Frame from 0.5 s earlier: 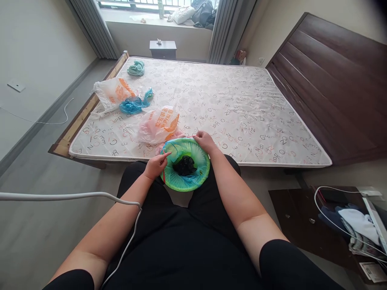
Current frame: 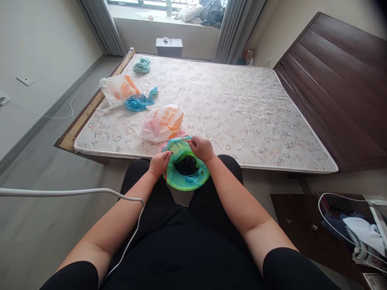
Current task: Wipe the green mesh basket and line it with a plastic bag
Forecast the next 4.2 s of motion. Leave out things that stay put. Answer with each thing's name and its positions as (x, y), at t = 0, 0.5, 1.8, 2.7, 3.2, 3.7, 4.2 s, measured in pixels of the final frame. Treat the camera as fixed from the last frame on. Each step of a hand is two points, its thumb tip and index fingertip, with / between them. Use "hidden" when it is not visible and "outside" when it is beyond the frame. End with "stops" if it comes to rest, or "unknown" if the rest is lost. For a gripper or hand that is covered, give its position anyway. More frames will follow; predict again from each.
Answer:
green mesh basket with plastic liner: (186, 164) (182, 162) (170, 159) (169, 163) (173, 161) (175, 164) (183, 155)
left hand: (170, 154)/(173, 154) (169, 155)/(169, 158) (168, 159)/(170, 158) (170, 142)/(170, 133) (160, 172)/(156, 176) (174, 183)/(172, 186) (176, 171)/(171, 170)
right hand: (188, 141)/(192, 146) (176, 151)/(180, 155) (180, 148)/(176, 149) (170, 134)/(169, 127) (175, 133)/(174, 126) (163, 134)/(161, 131) (182, 125)/(178, 120)

